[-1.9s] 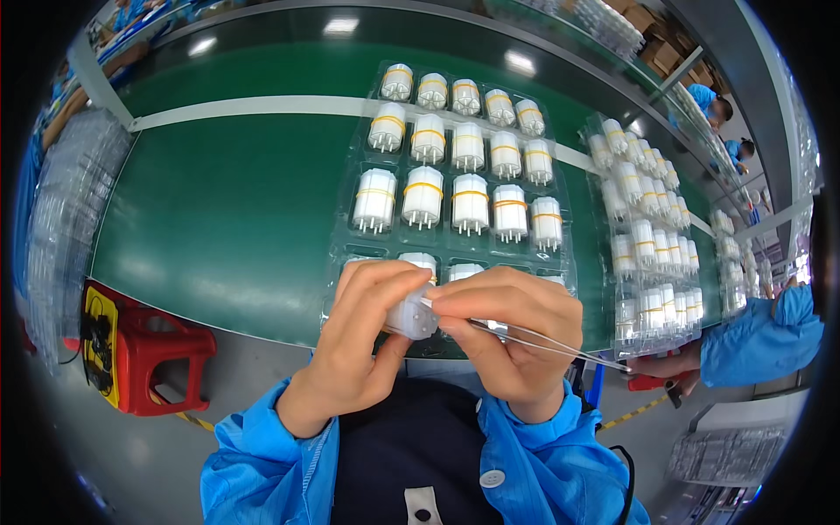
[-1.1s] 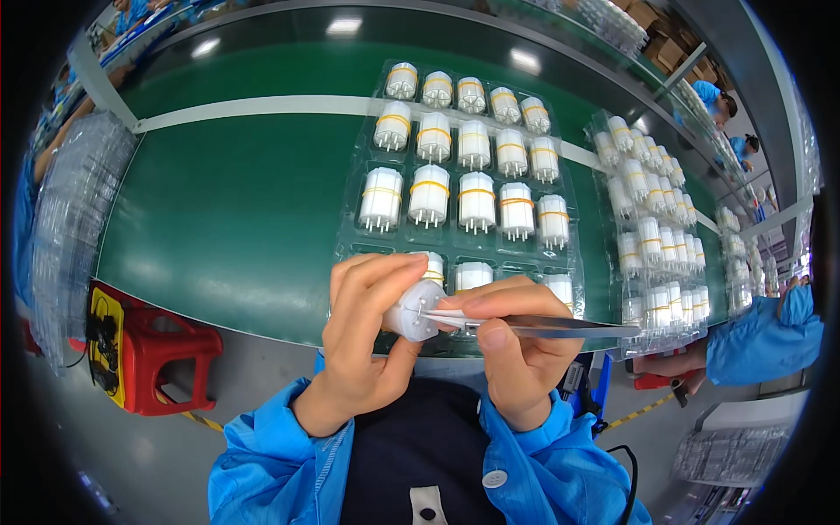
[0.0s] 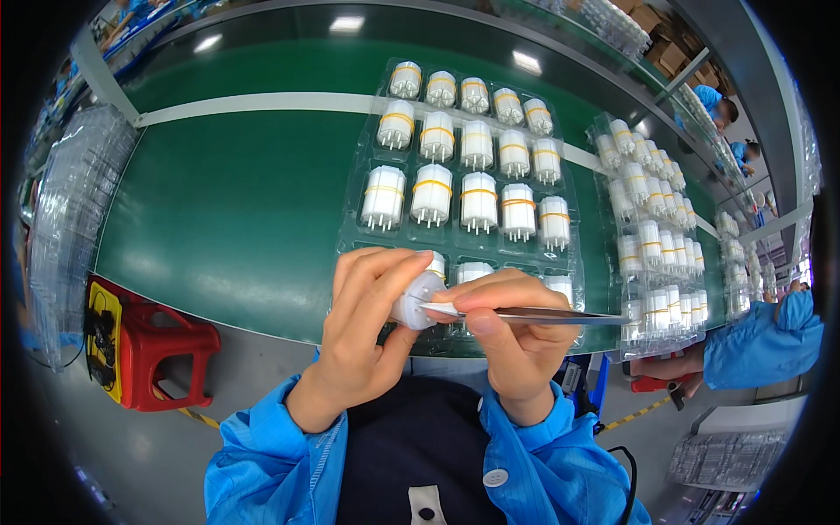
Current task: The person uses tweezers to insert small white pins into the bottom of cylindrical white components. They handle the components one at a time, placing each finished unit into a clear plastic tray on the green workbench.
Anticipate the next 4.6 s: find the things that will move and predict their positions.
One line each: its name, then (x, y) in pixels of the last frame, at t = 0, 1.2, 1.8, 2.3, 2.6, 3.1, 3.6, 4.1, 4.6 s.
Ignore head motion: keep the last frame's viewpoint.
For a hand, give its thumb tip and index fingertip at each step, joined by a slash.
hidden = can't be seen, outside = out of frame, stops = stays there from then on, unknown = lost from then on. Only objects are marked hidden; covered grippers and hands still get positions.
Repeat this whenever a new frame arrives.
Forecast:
metal tweezers with white tips: (525, 315) (528, 328) (537, 313) (579, 288) (629, 298) (645, 310) (641, 313) (565, 354) (542, 333)
white cylindrical component with yellow band: (415, 301) (416, 317) (419, 313) (416, 307) (433, 303) (482, 293) (517, 285) stops
white cylindrical component with yellow band: (558, 290) (558, 290) (558, 290) (558, 290) (558, 290) (558, 290) (569, 320) (446, 304) (436, 310)
left hand: (414, 317)/(431, 257) (423, 351)/(437, 277) (412, 332)/(438, 271) (435, 347)/(430, 257) (452, 343)/(446, 253) (540, 300)/(528, 257) (563, 360)/(569, 310) (445, 325)/(453, 255) (426, 324)/(447, 258)
right hand: (460, 317)/(457, 296) (460, 330)/(461, 310) (459, 311)/(455, 295) (573, 290)/(551, 261) (628, 294)/(608, 267) (641, 299)/(631, 279) (641, 302)/(634, 282) (506, 364)/(513, 324) (480, 335)/(485, 309)

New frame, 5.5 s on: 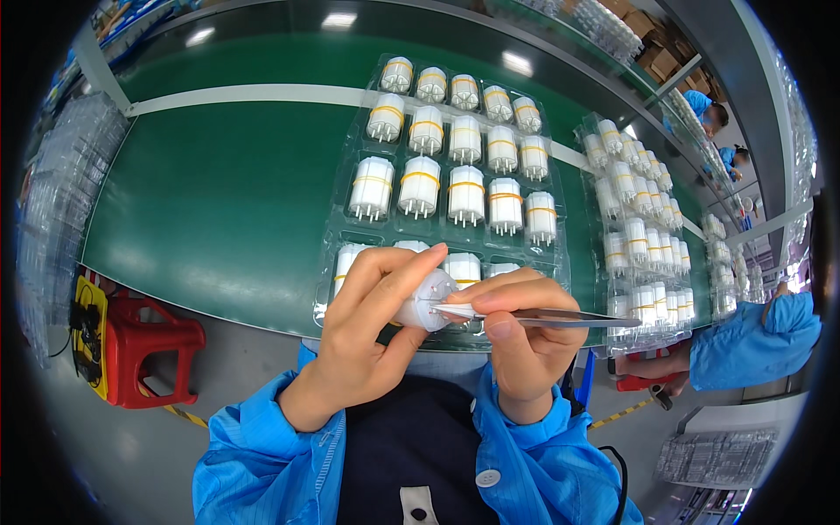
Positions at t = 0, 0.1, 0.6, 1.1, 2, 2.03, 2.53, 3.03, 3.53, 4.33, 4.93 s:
metal tweezers with white tips: (535, 318) (536, 319) (541, 323) (537, 319) (532, 317) (530, 317) (525, 309) (522, 310) (522, 334) (530, 298) (531, 310)
white cylindrical component with yellow band: (425, 299) (426, 299) (427, 314) (426, 317) (415, 295) (413, 294) (407, 305) (407, 303) (403, 304) (404, 306) (407, 313)
left hand: (413, 317)/(444, 248) (414, 316)/(443, 249) (417, 335)/(455, 264) (422, 343)/(455, 270) (412, 309)/(430, 249) (411, 307)/(427, 249) (398, 304)/(415, 264) (397, 305)/(420, 263) (396, 305)/(419, 264) (400, 304)/(420, 263) (419, 314)/(421, 270)
right hand: (480, 318)/(477, 298) (478, 319)/(476, 299) (478, 335)/(483, 304) (475, 325)/(477, 303) (486, 325)/(484, 295) (483, 322)/(480, 295) (490, 313)/(473, 290) (481, 312)/(471, 295) (446, 321)/(448, 301) (486, 302)/(471, 285) (482, 318)/(477, 289)

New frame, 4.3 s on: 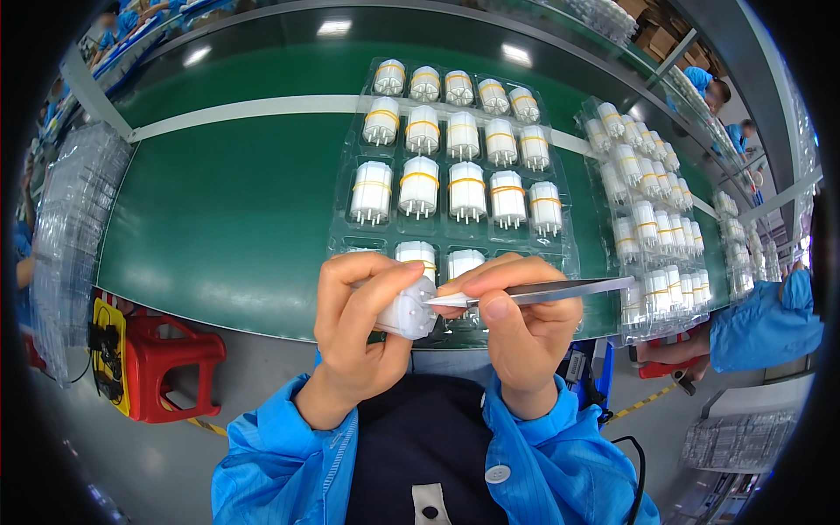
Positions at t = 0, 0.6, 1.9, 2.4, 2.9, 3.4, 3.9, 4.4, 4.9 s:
metal tweezers with white tips: (530, 293) (532, 305) (530, 311) (522, 347) (529, 326) (527, 321) (528, 318) (531, 317) (524, 321)
left hand: (406, 305)/(419, 264) (425, 315)/(420, 271) (417, 316)/(425, 274) (426, 307)/(390, 257) (414, 305)/(412, 266) (410, 306)/(411, 262) (406, 309)/(419, 258) stops
right hand: (485, 299)/(469, 283) (482, 315)/(475, 287) (460, 311)/(458, 291) (462, 343)/(459, 315) (470, 325)/(469, 302) (465, 317)/(465, 296) stops

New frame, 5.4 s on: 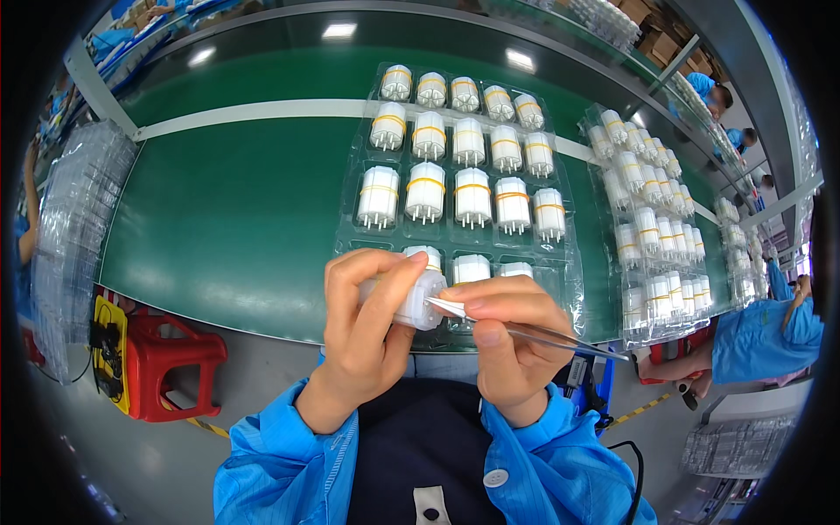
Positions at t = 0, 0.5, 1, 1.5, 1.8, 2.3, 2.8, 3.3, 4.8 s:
metal tweezers with white tips: (526, 329) (530, 322) (539, 318) (534, 325) (533, 324) (530, 325) (541, 311) (547, 304) (529, 294)
left hand: (405, 310)/(421, 258) (413, 315)/(426, 262) (422, 329)/(429, 268) (423, 328)/(428, 266) (421, 327)/(427, 267) (420, 327)/(426, 268) (409, 324)/(428, 271) (415, 330)/(421, 267) (410, 322)/(414, 262)
right hand: (469, 323)/(466, 301) (468, 314)/(467, 298) (483, 326)/(483, 299) (467, 325)/(472, 305) (467, 322)/(472, 302) (466, 321)/(470, 301) (466, 308)/(467, 289) (481, 309)/(483, 286) (470, 295)/(463, 281)

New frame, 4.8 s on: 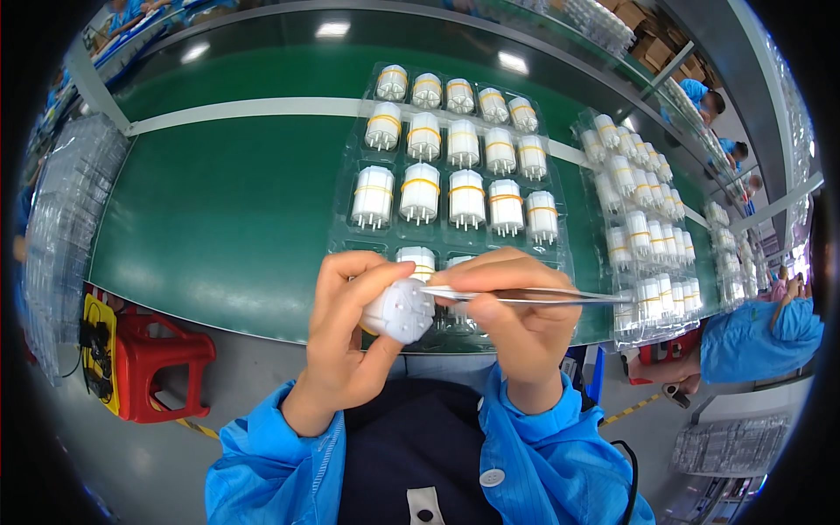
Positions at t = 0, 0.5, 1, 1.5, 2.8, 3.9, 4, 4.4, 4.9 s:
metal tweezers with white tips: (526, 295) (533, 313) (535, 312) (527, 327) (524, 316) (530, 314) (533, 311) (534, 303) (528, 319)
right hand: (467, 296)/(461, 282) (473, 311)/(471, 289) (473, 306)/(470, 289) (450, 309)/(449, 293) (469, 317)/(461, 295) (472, 310)/(463, 296) (472, 308)/(463, 298) (481, 304)/(471, 294) (481, 325)/(471, 298)

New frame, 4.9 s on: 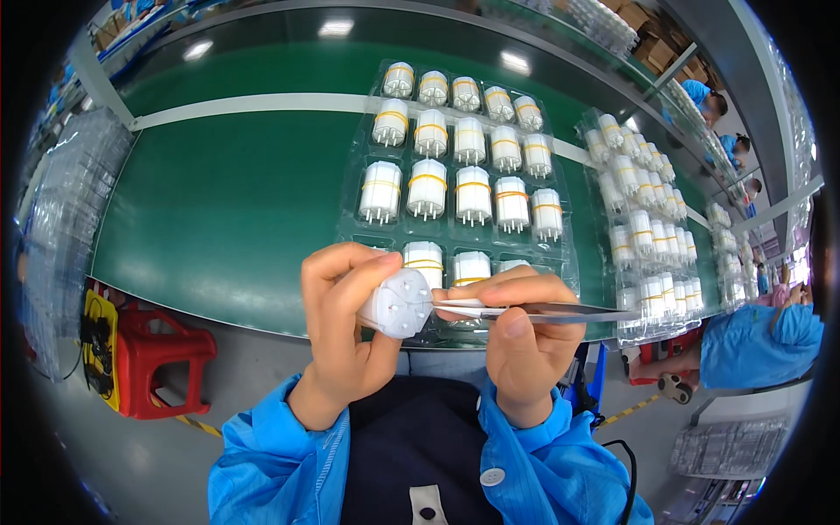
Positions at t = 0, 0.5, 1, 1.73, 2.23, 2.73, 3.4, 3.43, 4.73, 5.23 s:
metal tweezers with white tips: (535, 312) (529, 327) (530, 326) (523, 341) (552, 305) (632, 298) (622, 300) (623, 299) (575, 325) (548, 316)
white cylindrical component with yellow band: (396, 302) (394, 303) (390, 302) (391, 303) (390, 301) (439, 287) (551, 284) (558, 277) stops
white cylindrical component with yellow band: (382, 192) (382, 192) (382, 192) (382, 192) (382, 192) (382, 192) (382, 192) (382, 192) (444, 284) (439, 293)
left hand: (402, 303)/(395, 259) (390, 301)/(386, 254) (384, 296)/(384, 252) (388, 302)/(397, 259) (417, 327)/(388, 248) (457, 325)/(432, 241) (546, 317)/(536, 248) (557, 311)/(547, 249) (446, 318)/(446, 241) (427, 322)/(447, 248)
right hand: (489, 319)/(480, 292) (468, 322)/(467, 296) (467, 320)/(464, 303) (443, 320)/(442, 304) (532, 311)/(516, 281) (630, 287)/(616, 267) (613, 285)/(605, 275) (613, 285)/(606, 275) (530, 333)/(533, 297) (492, 322)/(493, 294)

